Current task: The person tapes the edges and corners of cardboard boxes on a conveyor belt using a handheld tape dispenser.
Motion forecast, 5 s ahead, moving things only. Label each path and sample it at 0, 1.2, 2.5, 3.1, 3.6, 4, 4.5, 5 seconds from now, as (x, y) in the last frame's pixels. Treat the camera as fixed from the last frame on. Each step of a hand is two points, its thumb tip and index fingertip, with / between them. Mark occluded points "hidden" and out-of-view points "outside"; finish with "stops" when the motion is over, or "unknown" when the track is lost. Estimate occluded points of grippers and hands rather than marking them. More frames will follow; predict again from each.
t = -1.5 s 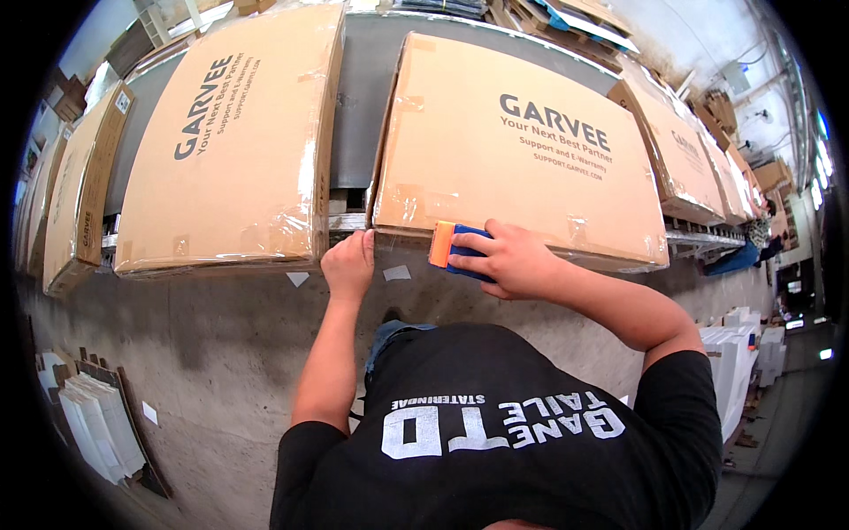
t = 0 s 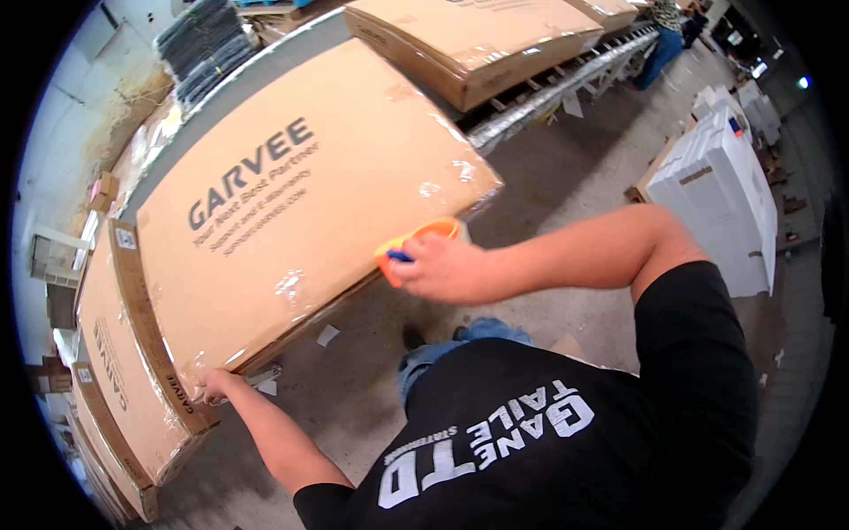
blue and orange tape dispenser: (414, 249) (521, 167) (482, 214) (567, 221) (550, 227) (512, 232) (493, 199) (520, 243)
large flat GARVEE cardboard box: (299, 212) (328, 175) (270, 178) (263, 190) (303, 242) (302, 265) stops
left hand: (226, 366)/(212, 371) (313, 282)/(295, 318) (350, 118)/(337, 99) (389, 84)/(366, 71) (406, 265)/(374, 238) (383, 325)/(362, 308) (389, 324)/(353, 293) (382, 325)/(371, 303)
right hand: (429, 290)/(420, 279) (510, 192)/(502, 186) (501, 208)/(471, 208) (581, 217)/(560, 210) (565, 215)/(541, 201) (527, 222)/(502, 197) (497, 198)/(471, 176) (527, 235)/(506, 214)

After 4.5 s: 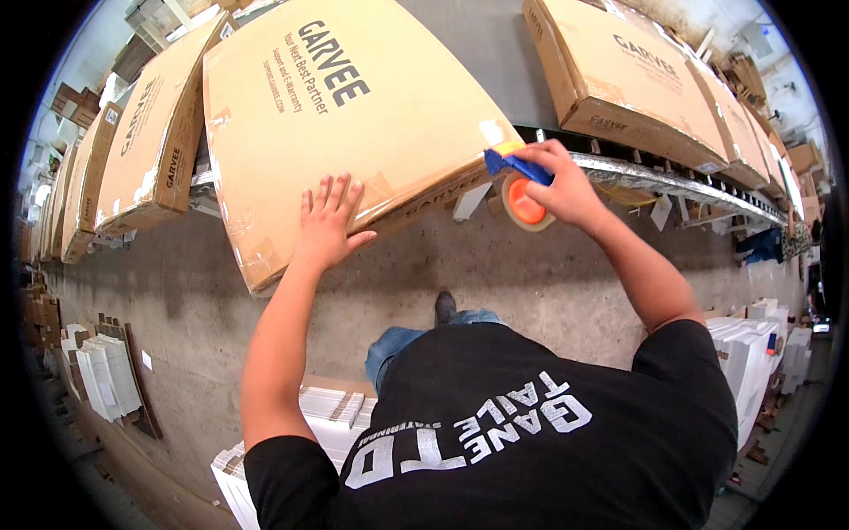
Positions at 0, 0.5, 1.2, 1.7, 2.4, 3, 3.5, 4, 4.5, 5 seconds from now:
blue and orange tape dispenser: (525, 187) (524, 247) (569, 193) (523, 224) (541, 178) (399, 256) (319, 312) (389, 319) (294, 267) (385, 386)
large flat GARVEE cardboard box: (342, 132) (342, 136) (402, 96) (472, 77) (390, 85) (328, 136) (348, 103) (334, 116) (352, 110) (364, 116)
left hand: (368, 231)/(360, 184) (362, 226)/(367, 200) (458, 175)/(450, 131) (450, 181)/(446, 138) (432, 174)/(437, 148) (241, 201)/(262, 194) (312, 207)/(321, 208) (263, 221)/(270, 216) (242, 121)/(244, 114) (221, 59)/(214, 67)
right hand: (529, 186)/(520, 156) (534, 243)/(529, 214) (583, 187)/(566, 169) (527, 220)/(503, 203) (553, 167)/(528, 157) (413, 254)/(415, 229) (333, 310)/(337, 287) (388, 326)/(398, 300) (289, 280)/(293, 257) (386, 403)/(410, 384)

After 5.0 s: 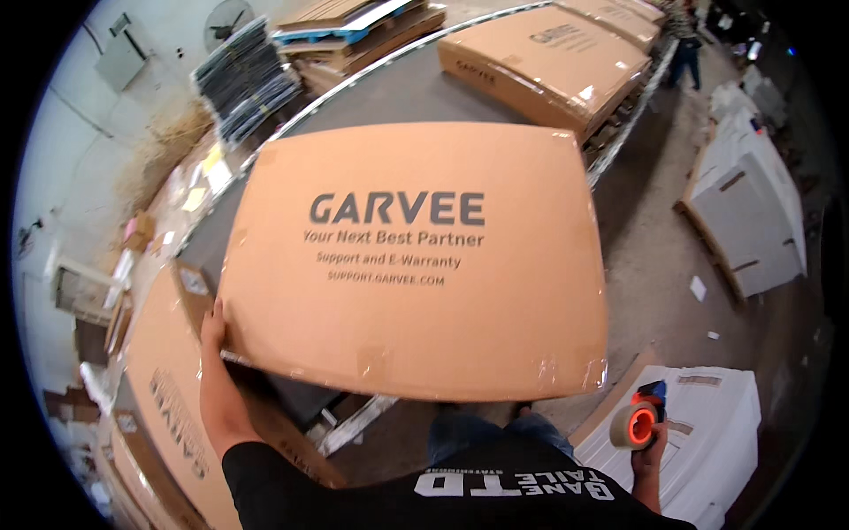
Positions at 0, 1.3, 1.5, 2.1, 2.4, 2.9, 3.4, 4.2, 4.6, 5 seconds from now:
blue and orange tape dispenser: (639, 419) (593, 149) (508, 87) (482, 112) (546, 153) (582, 232) (659, 330) (638, 341) (614, 324) (591, 325)
large flat GARVEE cardboard box: (411, 258) (502, 230) (453, 214) (404, 235) (413, 245) (399, 266) (432, 275) (466, 273) (447, 270) (449, 279)
left hand: (219, 299)/(211, 310) (374, 492)/(399, 504) (386, 451)/(401, 472) (447, 370)/(446, 402) (393, 385)/(372, 399) (256, 348)/(239, 355) (302, 360)/(287, 387) (532, 371)/(527, 325) (540, 369)/(532, 326) (533, 371)/(525, 326)
right hand: (653, 424)/(649, 401) (606, 158)/(608, 130) (518, 90)/(517, 70) (497, 103)/(474, 106) (560, 142)/(535, 147) (604, 223)/(579, 222) (680, 329)/(664, 302) (644, 345)/(636, 319) (617, 342)/(609, 321) (597, 349)/(593, 333)

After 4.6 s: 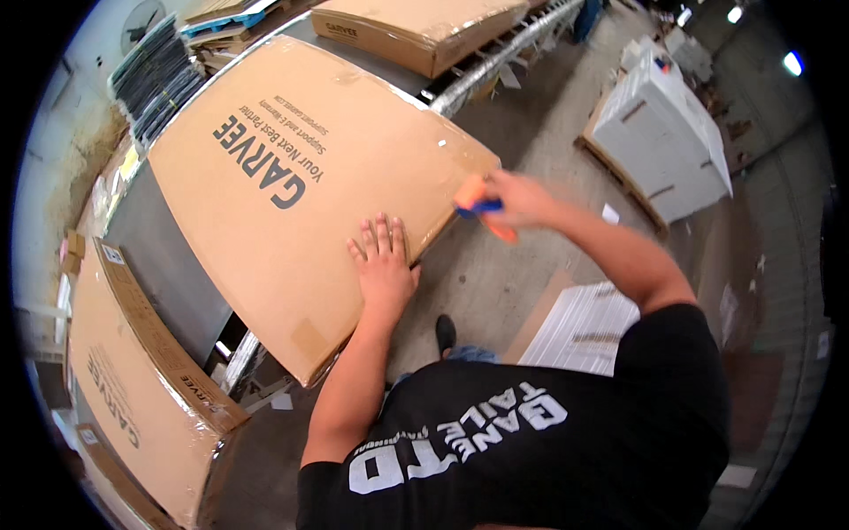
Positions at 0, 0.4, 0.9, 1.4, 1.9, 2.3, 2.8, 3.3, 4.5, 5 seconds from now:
blue and orange tape dispenser: (483, 208) (469, 224) (395, 279) (396, 306) (498, 290) (530, 183) (499, 240) (523, 147) (358, 358) (275, 377)
large flat GARVEE cardboard box: (312, 185) (313, 201) (295, 209) (299, 210) (338, 184) (377, 146) (369, 145) (371, 145) (325, 213) (294, 237)
left hand: (418, 267)/(396, 220) (412, 271)/(389, 221) (354, 333)/(308, 287) (360, 331)/(328, 283) (419, 253)/(418, 211) (471, 193)/(456, 152) (469, 201)/(453, 160) (465, 197)/(454, 155) (417, 258)/(422, 246) (335, 360)/(351, 338)
right hand: (490, 224)/(478, 207) (481, 246)/(474, 232) (391, 286)/(380, 257) (406, 330)/(402, 310) (505, 286)/(493, 276) (538, 176)/(518, 166) (509, 240)/(485, 231) (529, 142)/(507, 138) (368, 361)/(377, 328) (278, 382)/(290, 358)

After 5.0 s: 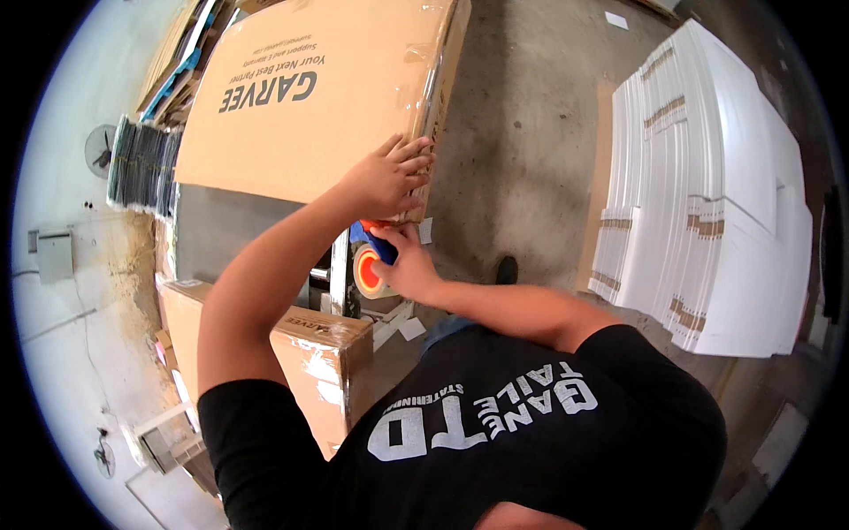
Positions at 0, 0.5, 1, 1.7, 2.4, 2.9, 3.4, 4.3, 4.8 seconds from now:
blue and orange tape dispenser: (373, 261) (348, 231) (439, 238) (510, 231) (583, 100) (574, 42) outside outside outside
large flat GARVEE cardboard box: (318, 106) (325, 102) (329, 99) (317, 77) (313, 58) (311, 14) (250, 188) stops
left hand: (419, 203)/(425, 177) (387, 220)/(420, 174) (383, 208)/(407, 166) (426, 204)/(444, 172) (464, 5)/outside (455, 16)/(448, 15) outside outside outside
right hand: (378, 264)/(379, 234) (352, 262)/(344, 240) (451, 244)/(442, 214) (506, 233)/(504, 210) (588, 101)/(588, 86) (579, 37)/(578, 36) outside outside outside

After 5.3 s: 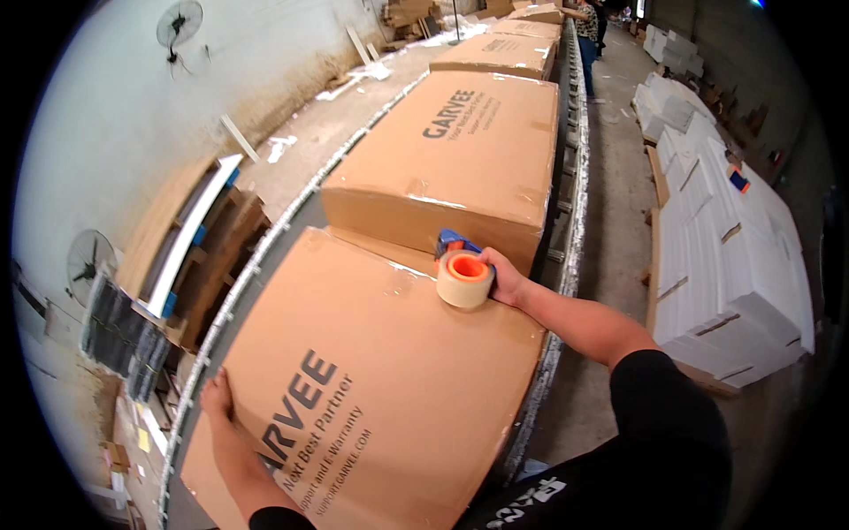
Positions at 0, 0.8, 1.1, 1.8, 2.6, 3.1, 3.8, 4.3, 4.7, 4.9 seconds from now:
blue and orange tape dispenser: (463, 272) (531, 302) (557, 335) (655, 421) (641, 416) (655, 449) (600, 525) outside (612, 507) (651, 463)
large flat GARVEE cardboard box: (365, 391) (404, 467) (403, 517) (453, 526) outside outside hidden hidden outside outside
left hand: (222, 372)/(217, 388) (312, 449)/(275, 434) outside/(510, 519) (537, 488)/(526, 459) (545, 480)/(530, 458) (559, 496)/(546, 485) outside/(561, 529) (547, 527)/(547, 528) (539, 513)/(520, 501) (525, 519)/(504, 496)
right hand: (477, 260)/(449, 264) (547, 288)/(531, 290) (582, 318)/(569, 316) (665, 418)/(651, 392) (647, 422)/(634, 405) (684, 432)/(643, 431) (621, 508)/(587, 501) (621, 517)/(588, 521) (641, 491)/(612, 501) (674, 450)/(646, 447)

